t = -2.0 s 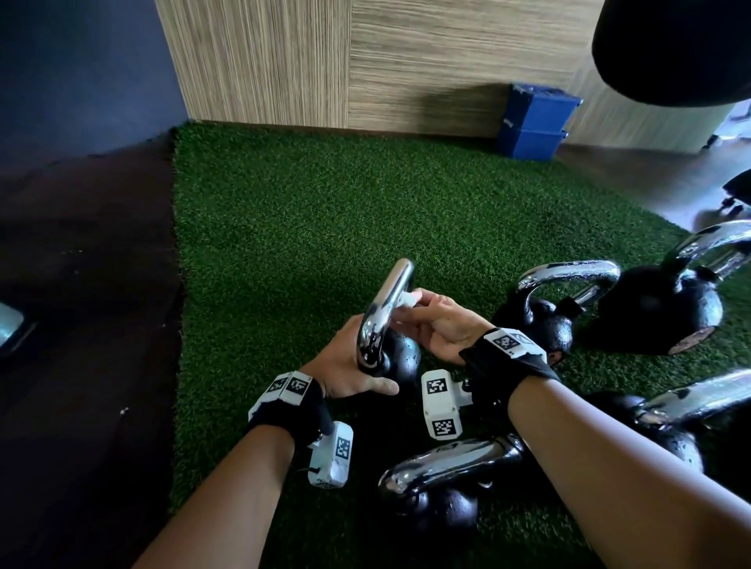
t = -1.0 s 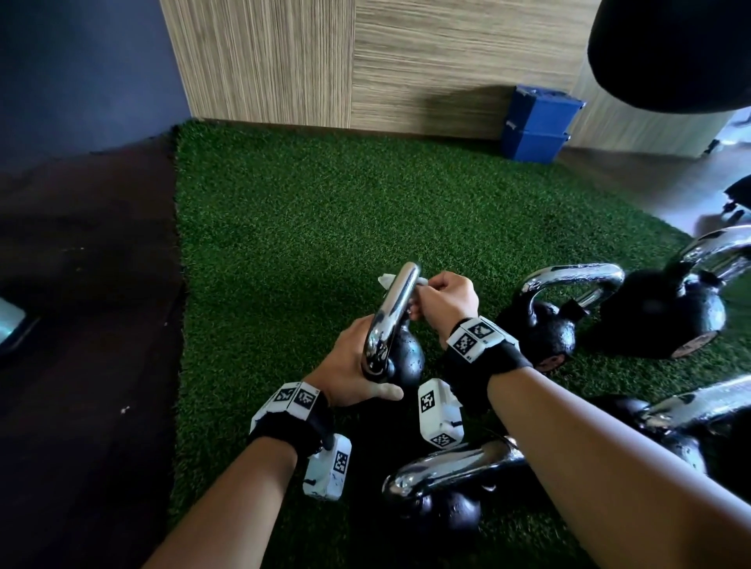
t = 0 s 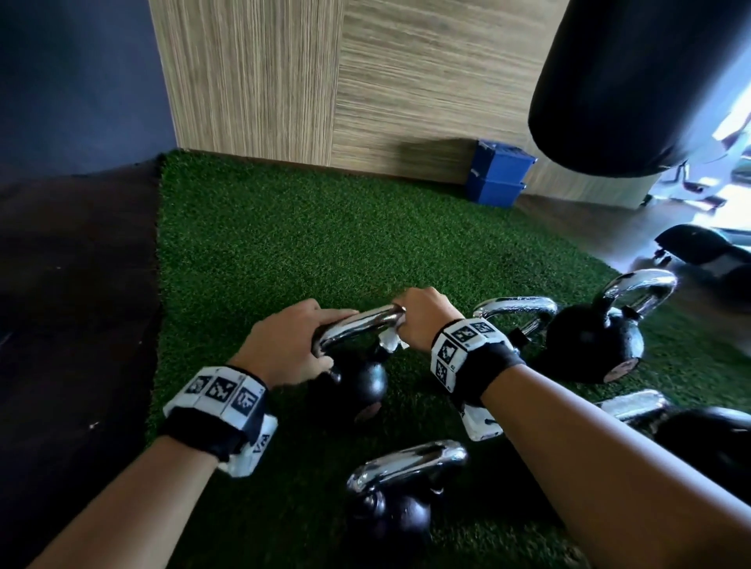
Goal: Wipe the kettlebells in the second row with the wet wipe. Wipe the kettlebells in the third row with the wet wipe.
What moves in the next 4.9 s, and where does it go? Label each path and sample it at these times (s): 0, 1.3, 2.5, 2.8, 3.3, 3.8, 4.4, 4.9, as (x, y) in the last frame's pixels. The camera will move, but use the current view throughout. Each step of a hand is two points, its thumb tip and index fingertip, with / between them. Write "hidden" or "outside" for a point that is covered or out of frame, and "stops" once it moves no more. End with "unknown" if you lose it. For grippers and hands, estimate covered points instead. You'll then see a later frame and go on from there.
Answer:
white wet wipe: (391, 340) (567, 272) (536, 305) (538, 310) (552, 314) (529, 350) (574, 296) (553, 276)
small black chrome-handled kettlebell: (354, 366) (480, 330) stops
small black chrome-handled kettlebell: (516, 321) (516, 321) (513, 346) (511, 346) (509, 345) (505, 345) (578, 325) (578, 325)
left hand: (333, 361)/(358, 306) (474, 328)/(451, 318) (514, 348)/(475, 340) (514, 350)/(475, 338) (513, 350)/(476, 338) (513, 348)/(477, 337) (526, 264)/(509, 269) (552, 275)/(545, 269)
right hand: (404, 324)/(400, 324) (567, 265)/(557, 257) (531, 292)/(527, 293) (540, 295)/(531, 295) (559, 302)/(557, 307) (538, 337)/(534, 333) (576, 289)/(579, 279) (560, 285)/(568, 270)

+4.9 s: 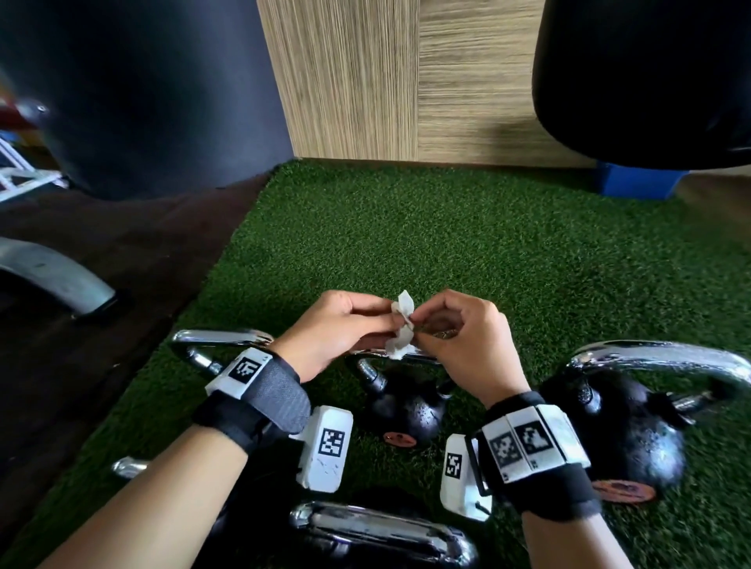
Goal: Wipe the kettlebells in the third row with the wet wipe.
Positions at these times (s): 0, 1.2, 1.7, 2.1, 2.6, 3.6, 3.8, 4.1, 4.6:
white wet wipe: (401, 325) (362, 332) (348, 353) (357, 394) (385, 360) (409, 309) (401, 328) (389, 362) (372, 412)
left hand: (402, 323)/(409, 312) (354, 340)/(361, 332) (337, 360)/(353, 346) (361, 386)/(367, 385) (387, 342)/(378, 350) (396, 324)/(402, 314) (393, 330)/(399, 315) (395, 347)/(400, 342) (380, 395)/(393, 390)
right hand: (412, 339)/(413, 321) (422, 395)/(437, 375) (424, 397)/(442, 375) (423, 402)/(441, 384) (427, 426)/(429, 416) (400, 394)/(419, 367) (401, 395)/(421, 366) stops

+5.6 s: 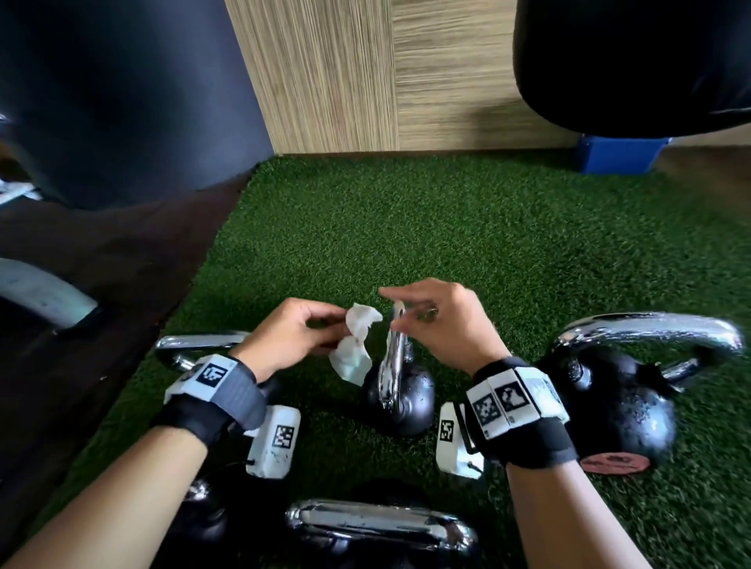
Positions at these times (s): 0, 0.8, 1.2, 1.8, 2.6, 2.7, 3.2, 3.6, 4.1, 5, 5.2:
white wet wipe: (354, 345) (432, 334) (412, 339) (410, 312) (395, 353) (391, 366) (398, 390) (401, 403) (399, 389) (406, 334) (379, 338)
left hand: (351, 327)/(360, 317) (366, 407)/(374, 345) (405, 433)/(400, 372) (411, 431)/(401, 382) (402, 413)/(410, 360) (398, 412)/(402, 376) (399, 415)/(402, 394) (396, 428)/(391, 383) (401, 428)/(400, 390) (398, 432)/(397, 368) (399, 429)/(387, 386)
right hand: (399, 319)/(387, 289) (440, 324)/(439, 315) (414, 332)/(416, 328) (415, 310)/(411, 300) (393, 359)/(395, 343) (394, 374)/(397, 358) (399, 387)/(395, 372) (403, 399)/(386, 384) (392, 382)/(384, 378) (393, 344)/(406, 340) (402, 331)/(408, 328)

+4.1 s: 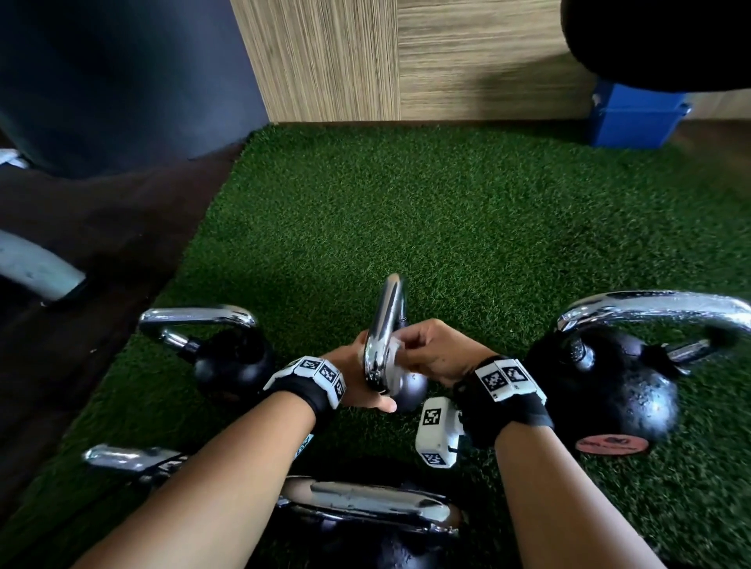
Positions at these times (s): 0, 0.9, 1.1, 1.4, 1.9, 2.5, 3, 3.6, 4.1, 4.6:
white wet wipe: (393, 366) (402, 310) (374, 313) (374, 307) (409, 316) (418, 318) (436, 355) (437, 360) (380, 459) (372, 535)
small black chrome-handled kettlebell: (393, 352) (392, 352) (393, 352) (395, 349) (392, 356) (387, 354) (386, 358) (377, 373) stops
left hand: (395, 405)/(395, 367) (392, 409)/(392, 344) (393, 406)/(381, 363) (396, 407)/(394, 343) (363, 412)/(387, 357) (371, 370)/(369, 317) (340, 328)/(382, 291) (261, 427)/(307, 404) (292, 553)/(301, 476) outside/(320, 469)
right hand: (386, 359)/(378, 355) (388, 320)/(402, 316) (398, 306)/(405, 304) (399, 293)/(406, 303) (410, 311)/(415, 312) (419, 291)/(419, 298) (436, 319)/(444, 319) (446, 324)/(446, 334) (397, 452)/(382, 420) (347, 552)/(346, 520)

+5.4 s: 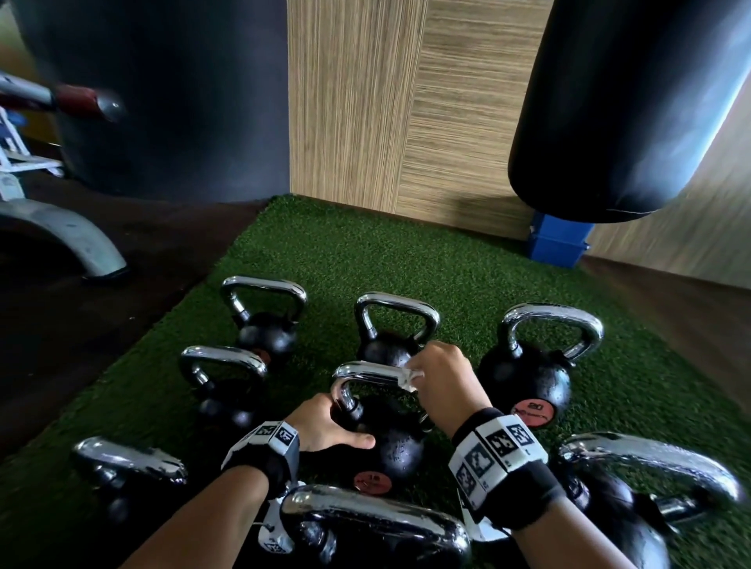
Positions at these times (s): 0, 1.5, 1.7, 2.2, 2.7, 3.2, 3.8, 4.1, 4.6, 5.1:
white wet wipe: (408, 379) (448, 368) (396, 332) (381, 350) (385, 368) (345, 365) (331, 413) (336, 410) (376, 377) (384, 354)
left hand: (374, 444)/(360, 414) (335, 350)/(340, 330) (376, 305)/(384, 316) (381, 339)/(386, 326) (384, 365)/(388, 354) (342, 365)/(341, 354) (329, 407)/(334, 401) (340, 400)/(338, 395) (381, 365)/(379, 367) (385, 351)/(380, 341)
right hand: (422, 379)/(407, 374) (452, 368)/(448, 362) (403, 349)/(413, 325) (413, 361)/(424, 318) (404, 445)/(410, 421) (404, 438)/(410, 420) (404, 440)/(410, 414) (409, 453)/(418, 429) (404, 448)/(405, 447) (384, 429)/(384, 407)

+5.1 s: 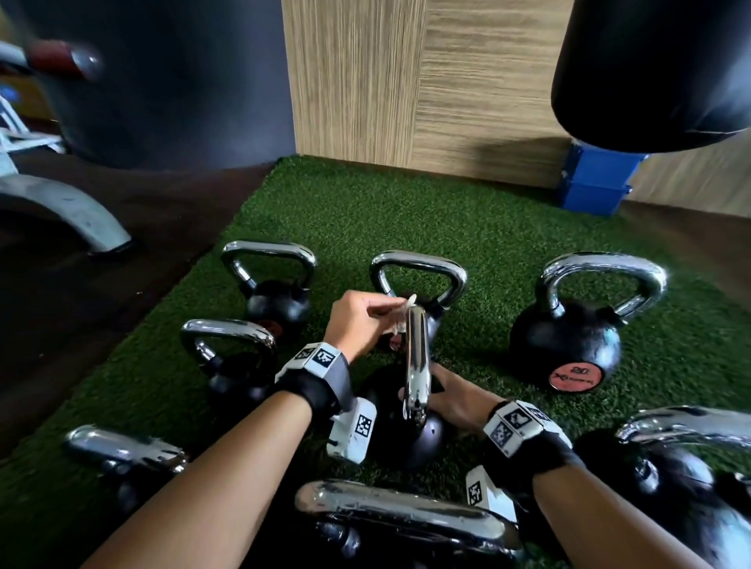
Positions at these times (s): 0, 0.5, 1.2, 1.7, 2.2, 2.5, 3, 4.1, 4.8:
white wet wipe: (404, 319) (406, 327) (399, 400) (395, 427) (386, 290) (395, 282) (447, 322) (428, 308) (414, 346)
medium black chrome-handled kettlebell: (410, 393) (407, 392) (410, 396) (410, 393) (417, 395) (417, 395) (415, 394) (411, 382) (413, 376)
left hand: (405, 316)/(399, 305) (401, 327)/(407, 313) (399, 406)/(398, 389) (398, 430)/(398, 412) (382, 299)/(375, 284) (388, 286)/(392, 282) (396, 441)/(405, 352) (410, 433)/(411, 378) (407, 412)/(426, 380)
right hand: (408, 402)/(407, 377) (403, 400)/(412, 366) (398, 395)/(414, 362) (404, 400)/(411, 371) (407, 313)/(404, 290) (401, 300)/(401, 271) (446, 321)/(448, 319) (434, 314)/(431, 299) (411, 357)/(426, 342)

